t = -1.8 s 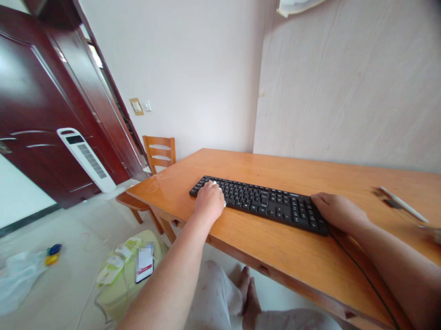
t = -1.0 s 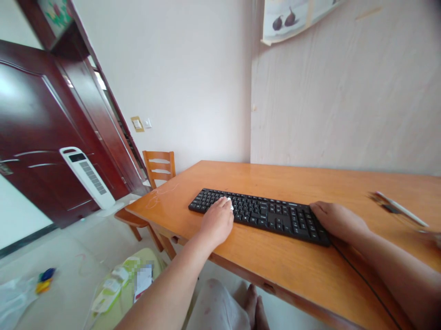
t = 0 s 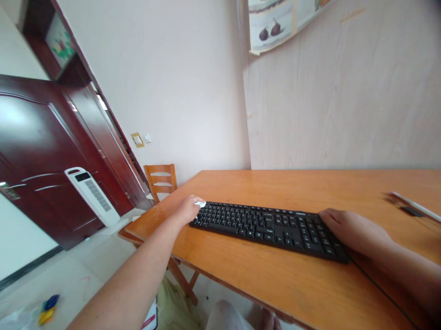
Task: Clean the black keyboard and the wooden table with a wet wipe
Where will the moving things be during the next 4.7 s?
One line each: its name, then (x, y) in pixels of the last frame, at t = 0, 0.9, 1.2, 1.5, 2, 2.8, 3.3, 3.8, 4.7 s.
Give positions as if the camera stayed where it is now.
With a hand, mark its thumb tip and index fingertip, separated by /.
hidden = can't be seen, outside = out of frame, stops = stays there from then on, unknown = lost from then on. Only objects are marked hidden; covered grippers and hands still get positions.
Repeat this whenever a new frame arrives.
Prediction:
white wet wipe: (201, 204) (209, 200) (215, 202) (224, 205) (236, 204) (264, 207) (278, 208) (287, 209) (324, 217)
left hand: (197, 206)/(204, 204) (209, 201)/(212, 206) (214, 202)/(218, 205) (222, 205)/(226, 208) (234, 206)/(238, 207) (262, 208)/(265, 209) (275, 209)/(279, 211) (283, 210)/(287, 212) (319, 218)/(322, 223)

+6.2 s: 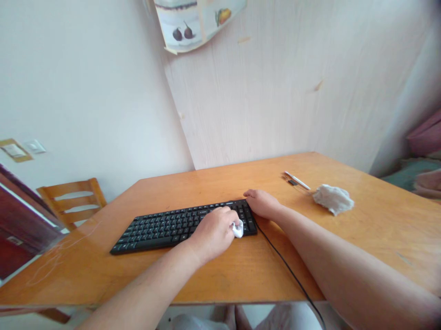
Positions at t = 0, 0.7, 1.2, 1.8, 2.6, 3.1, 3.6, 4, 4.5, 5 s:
white wet wipe: (238, 229) (230, 209) (238, 233) (227, 246) (227, 250) (249, 244) (205, 249) (220, 246) (164, 254) (115, 260)
left hand: (229, 228)/(238, 230) (225, 211)/(230, 212) (232, 237)/(243, 236) (228, 253)/(237, 246) (231, 258)/(236, 253) (251, 252)/(253, 247) (206, 255)/(216, 250) (220, 256)/(225, 249) (161, 262)/(170, 259) (104, 269)/(124, 259)

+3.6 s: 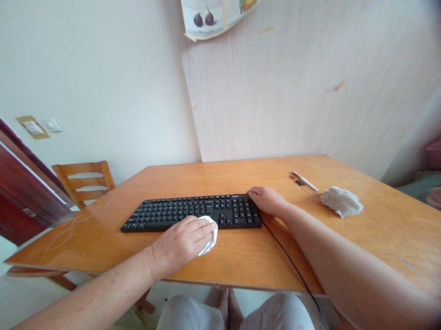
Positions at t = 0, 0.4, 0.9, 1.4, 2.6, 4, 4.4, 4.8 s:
white wet wipe: (209, 235) (223, 234) (169, 236) (123, 237) (156, 203) (165, 215) (179, 213) (193, 210)
left hand: (210, 240)/(220, 237) (223, 243)/(228, 237) (166, 242)/(174, 241) (113, 244)/(131, 237) (155, 212)/(155, 203) (169, 220)/(167, 206) unknown

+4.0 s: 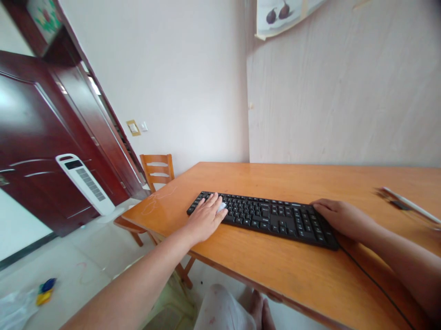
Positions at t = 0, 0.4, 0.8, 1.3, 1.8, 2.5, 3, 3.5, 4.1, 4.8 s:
white wet wipe: (221, 206) (234, 207) (247, 207) (212, 200) (256, 199) (220, 198) (232, 197) (244, 195) (251, 202) (260, 210)

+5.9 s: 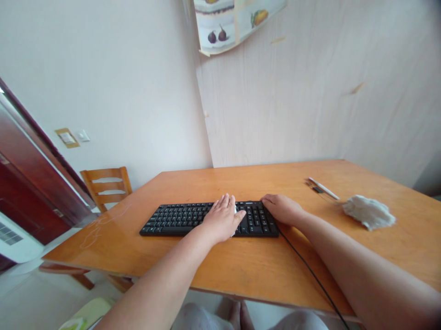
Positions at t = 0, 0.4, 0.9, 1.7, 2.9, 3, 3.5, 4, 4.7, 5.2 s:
white wet wipe: (235, 213) (242, 213) (252, 213) (263, 220) (165, 219) (162, 220) (187, 242) (183, 258) (218, 227) (220, 230)
left hand: (245, 213)/(234, 198) (260, 230)/(258, 211) (260, 218)/(250, 201) (264, 229)/(264, 214) (157, 223)/(164, 215) (155, 224)/(163, 217) (178, 247)/(187, 237) (183, 246)/(193, 239) (140, 236)/(158, 231) (140, 228)/(146, 228)

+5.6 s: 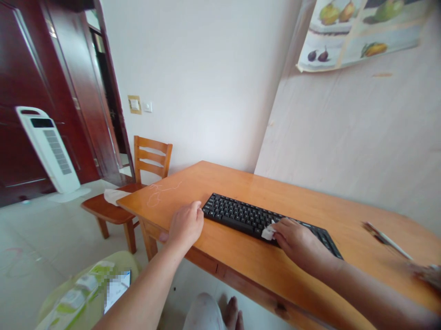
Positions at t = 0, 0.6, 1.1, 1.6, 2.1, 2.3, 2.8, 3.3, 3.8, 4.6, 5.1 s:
white wet wipe: (269, 232) (214, 213) (215, 191) (217, 197) (233, 202) (241, 204) (265, 212) (297, 223) (326, 231) (314, 253) (329, 245)
left hand: (199, 209)/(202, 206) (199, 214)/(202, 204) (210, 215)/(205, 204) (221, 225)/(211, 204) (218, 222)/(210, 205) (217, 221)/(210, 205) (216, 219)/(207, 205) stops
right hand: (278, 233)/(275, 238) (221, 213)/(220, 217) (216, 190)/(213, 188) (219, 196)/(220, 198) (233, 200)/(234, 202) (241, 203)/(241, 204) (265, 211)/(265, 212) (298, 222)/(296, 223) (330, 230)/(327, 231) (327, 255)/(317, 256) (343, 252)/(333, 250)

